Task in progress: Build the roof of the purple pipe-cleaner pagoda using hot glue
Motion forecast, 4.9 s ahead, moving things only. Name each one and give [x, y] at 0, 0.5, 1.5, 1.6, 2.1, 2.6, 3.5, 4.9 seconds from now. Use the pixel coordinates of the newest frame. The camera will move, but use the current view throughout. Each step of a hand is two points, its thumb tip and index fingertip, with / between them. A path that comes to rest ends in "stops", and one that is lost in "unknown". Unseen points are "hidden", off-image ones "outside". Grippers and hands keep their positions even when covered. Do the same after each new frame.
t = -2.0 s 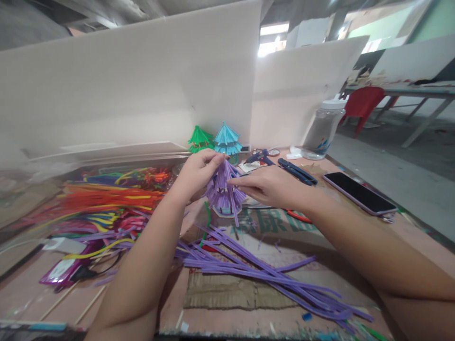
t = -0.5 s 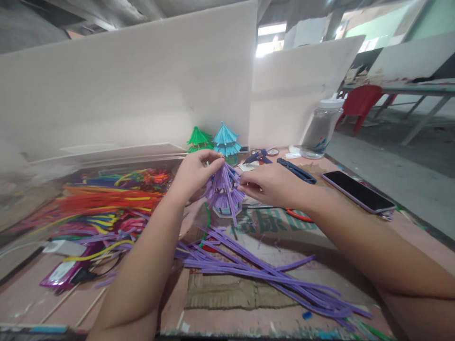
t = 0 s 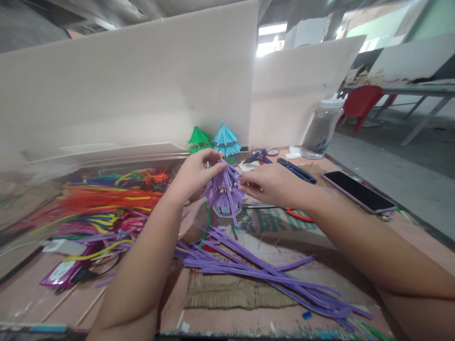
right hand: [242, 186]/[247, 190] [243, 184]/[241, 183] [244, 177]/[231, 164] [245, 176]/[233, 165] [263, 284]/[257, 265] [264, 240]/[246, 236] [254, 182]/[251, 182] [253, 182]/[251, 181]

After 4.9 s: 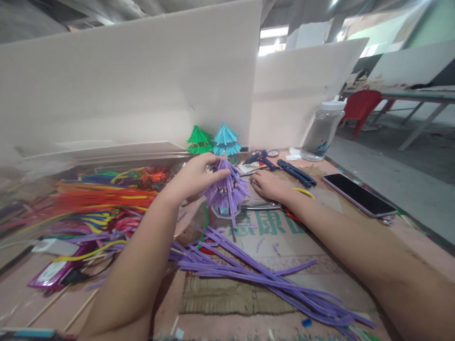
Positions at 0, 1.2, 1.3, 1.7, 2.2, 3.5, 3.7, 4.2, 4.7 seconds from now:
left hand: [230, 171]/[227, 165] [227, 160]/[224, 161] stops

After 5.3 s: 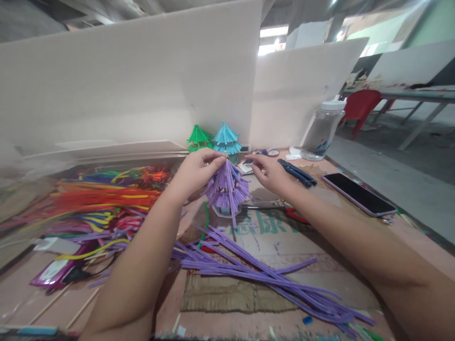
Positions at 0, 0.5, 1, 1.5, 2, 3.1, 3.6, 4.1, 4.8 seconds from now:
purple pipe-cleaner pagoda: [227, 189] [226, 188] [227, 188] [227, 189] [228, 189] [226, 188] [220, 182] stops
scissors with red and yellow handles: [284, 205] [284, 205] [284, 205] [284, 205] [284, 205] [284, 205] [284, 205] [283, 207] [291, 189]
left hand: [226, 158]/[227, 160] [226, 159]/[227, 160] [229, 160]/[230, 161] [228, 159]/[229, 161] [227, 160]/[228, 160] [224, 157]/[225, 160] [210, 146]/[211, 150] [209, 148]/[210, 150] [208, 150]/[210, 151]
right hand: [253, 167]/[245, 160] [244, 175]/[234, 170] [238, 184]/[243, 180] [245, 184]/[249, 189] [257, 161]/[257, 165] [245, 169]/[245, 174] [248, 174]/[250, 175] [270, 209]/[267, 205] [259, 201]/[256, 197]

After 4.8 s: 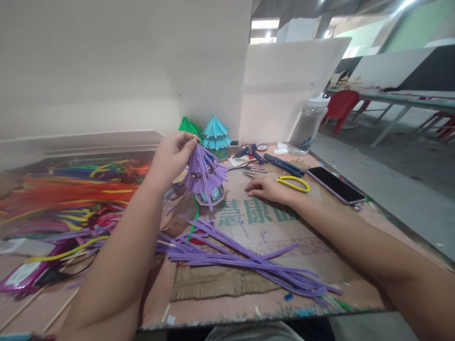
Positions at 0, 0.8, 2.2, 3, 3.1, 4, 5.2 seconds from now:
purple pipe-cleaner pagoda: [206, 175] [207, 177] [208, 179] [208, 179] [208, 180] [208, 178] [216, 181]
left hand: [196, 142]/[199, 144] [199, 145]/[202, 146] [201, 147]/[203, 149] [202, 146]/[203, 150] [202, 146]/[203, 150] [202, 146]/[205, 150] [212, 149]/[212, 153]
right hand: [247, 194]/[244, 191] [238, 226]/[243, 225] [251, 220]/[253, 224] [244, 226]/[247, 229] [248, 231]/[252, 236] [242, 321]/[240, 319] [236, 163]/[237, 167]

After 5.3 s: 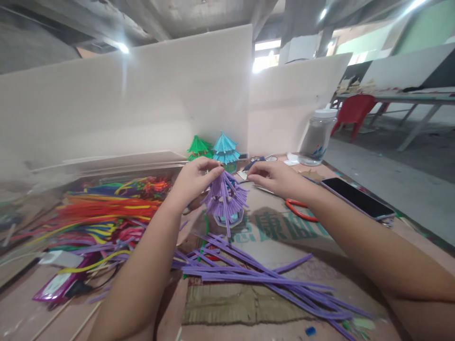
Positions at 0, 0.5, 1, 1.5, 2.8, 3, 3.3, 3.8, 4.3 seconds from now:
left hand: [223, 168]/[221, 169] [226, 170]/[223, 170] [224, 167]/[221, 169] [225, 167]/[223, 170] [215, 167]/[213, 169] [226, 173]/[217, 178] [222, 172]/[218, 180] [210, 161]/[208, 172] [225, 166]/[224, 167]
right hand: [248, 178]/[248, 181] [246, 184]/[243, 186] [239, 187]/[246, 196] [235, 198]/[243, 205] [237, 197]/[243, 203] [237, 198]/[243, 204] [235, 199]/[241, 205] [235, 199]/[242, 206] [243, 185]/[244, 189]

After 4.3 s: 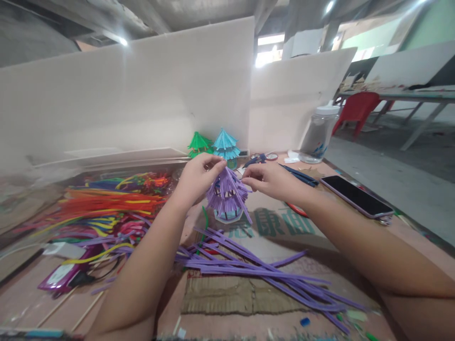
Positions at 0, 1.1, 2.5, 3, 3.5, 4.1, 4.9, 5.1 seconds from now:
scissors with red and yellow handles: [290, 199] [290, 199] [287, 194] [287, 194] [305, 192] [285, 210] stops
left hand: [225, 162]/[224, 163] [226, 164]/[227, 168] [225, 163]/[227, 163] [221, 161]/[223, 164] [219, 160]/[222, 164] [228, 164]/[230, 168] [230, 165]/[232, 169] [232, 165]/[234, 170]
right hand: [242, 181]/[243, 185] [235, 192]/[241, 196] [288, 197]/[280, 190] [286, 195]/[281, 189] [292, 204]/[287, 191] [281, 227]/[270, 213] stops

